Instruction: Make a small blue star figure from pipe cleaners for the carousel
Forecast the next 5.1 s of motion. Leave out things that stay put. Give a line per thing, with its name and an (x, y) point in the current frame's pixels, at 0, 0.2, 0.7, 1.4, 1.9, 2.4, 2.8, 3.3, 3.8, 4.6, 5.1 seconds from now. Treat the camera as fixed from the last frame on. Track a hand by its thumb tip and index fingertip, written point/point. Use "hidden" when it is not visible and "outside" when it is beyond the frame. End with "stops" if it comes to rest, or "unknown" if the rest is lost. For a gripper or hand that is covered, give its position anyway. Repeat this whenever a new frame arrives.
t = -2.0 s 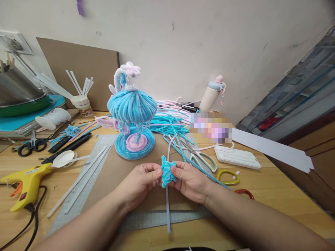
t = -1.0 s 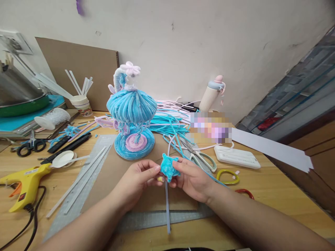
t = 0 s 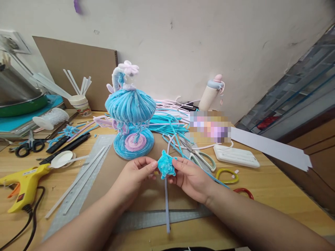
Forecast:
small blue pipe cleaner star: (166, 165) (166, 167) (166, 173) (165, 172) (164, 165) (166, 169) (166, 171) (165, 174) (165, 165) (169, 169) (166, 170)
left hand: (161, 162)/(160, 167) (163, 167)/(164, 169) (163, 167)/(162, 168) (162, 170)/(166, 170) (163, 168)/(162, 169) (164, 169)/(165, 173) (165, 170)/(168, 173) (167, 175)/(169, 175) (168, 173)/(168, 169) (158, 163)/(154, 157) (165, 171)/(161, 171)
right hand: (172, 160)/(167, 165) (170, 162)/(166, 167) (169, 163)/(166, 172) (170, 167)/(165, 175) (170, 163)/(167, 166) (169, 167)/(165, 171) (169, 165)/(166, 169) (168, 171)/(166, 173) (171, 164)/(167, 165) (168, 165)/(162, 161) (164, 172)/(163, 166)

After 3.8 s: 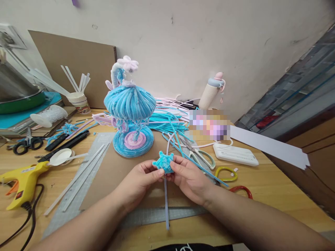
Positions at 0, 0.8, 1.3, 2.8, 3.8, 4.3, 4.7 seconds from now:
left hand: (167, 171)/(168, 167) (158, 161)/(154, 155) (164, 169)/(161, 169) (165, 171)/(163, 166) (160, 169)/(164, 172) (160, 168)/(161, 172) (159, 171)/(163, 170)
right hand: (171, 162)/(167, 163) (167, 163)/(162, 159) (164, 170)/(162, 164) (163, 168)/(163, 165) (165, 168)/(163, 170) (164, 168)/(161, 164) (167, 168)/(160, 166)

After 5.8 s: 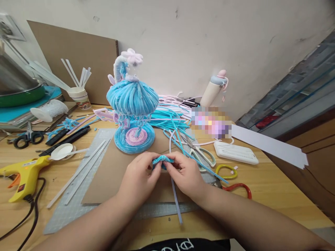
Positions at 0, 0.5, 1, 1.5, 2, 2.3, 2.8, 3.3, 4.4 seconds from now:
left hand: (158, 163)/(162, 162) (159, 162)/(162, 159) (157, 164)/(161, 162) (156, 166)/(161, 166) (158, 164)/(161, 161) (160, 162)/(163, 161) (159, 164)/(160, 164) (150, 166)/(163, 163) (169, 168)/(165, 158)
right hand: (166, 163)/(161, 159) (165, 160)/(161, 161) (164, 161)/(161, 157) (166, 166)/(159, 157) (163, 161)/(160, 162) (161, 162)/(160, 158) (164, 161)/(160, 163) (168, 157)/(164, 156) (172, 161)/(164, 162)

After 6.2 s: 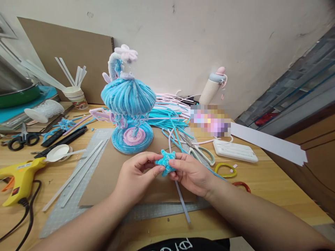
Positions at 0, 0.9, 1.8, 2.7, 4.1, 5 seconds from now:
left hand: (165, 167)/(164, 160) (162, 164)/(161, 164) (166, 166)/(163, 160) (162, 165)/(160, 170) (166, 170)/(163, 174) (167, 166)/(164, 169)
right hand: (167, 162)/(166, 162) (170, 160)/(167, 166) (170, 162)/(169, 161) (165, 164)/(166, 165) (165, 164)/(166, 167) (160, 168)/(164, 169)

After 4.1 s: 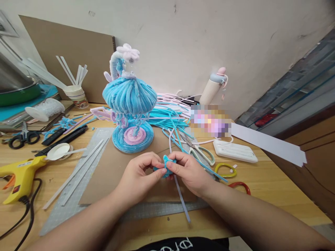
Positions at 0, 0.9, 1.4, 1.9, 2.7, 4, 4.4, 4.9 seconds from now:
small blue pipe cleaner star: (165, 166) (165, 166) (167, 169) (166, 159) (152, 155) (161, 160) (157, 161) (158, 158)
long blue pipe cleaner: (183, 150) (183, 150) (183, 150) (183, 150) (183, 150) (311, 107) (227, 134) (185, 140)
left hand: (167, 169)/(163, 173) (167, 165)/(164, 169) (167, 171)/(168, 167) (164, 162)/(161, 157) (153, 151)/(151, 152) (164, 164)/(160, 159) (155, 157)/(153, 151) (155, 158)/(152, 151)
right hand: (166, 163)/(166, 166) (160, 168)/(164, 168) (168, 158)/(168, 165) (170, 157)/(169, 158) (190, 134)/(188, 136) (300, 107)/(323, 102) (207, 136)/(197, 133) (190, 145)/(179, 140)

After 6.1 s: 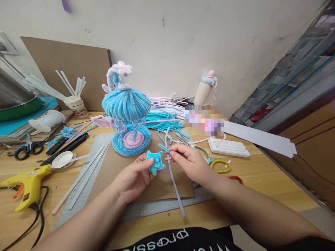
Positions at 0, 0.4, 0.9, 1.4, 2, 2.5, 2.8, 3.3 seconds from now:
small blue pipe cleaner star: (155, 162) (162, 166) (157, 161) (160, 161) (157, 158) (158, 165) stops
long blue pipe cleaner: (169, 151) (175, 155) (170, 152) (170, 161) (177, 163) (168, 156) (166, 160) (165, 162)
left hand: (156, 159)/(154, 155) (162, 166)/(160, 161) (155, 160)/(156, 153) (159, 161)/(158, 157) (155, 157)/(154, 152) (161, 160)/(161, 158) (163, 164)/(160, 161) (164, 165)/(160, 162)
right hand: (170, 153)/(167, 157) (166, 158)/(167, 159) (171, 154)/(165, 150) (167, 161)/(167, 161) (168, 154)/(171, 156) (168, 158)/(170, 159) (167, 160)/(168, 163) (165, 163)/(165, 163)

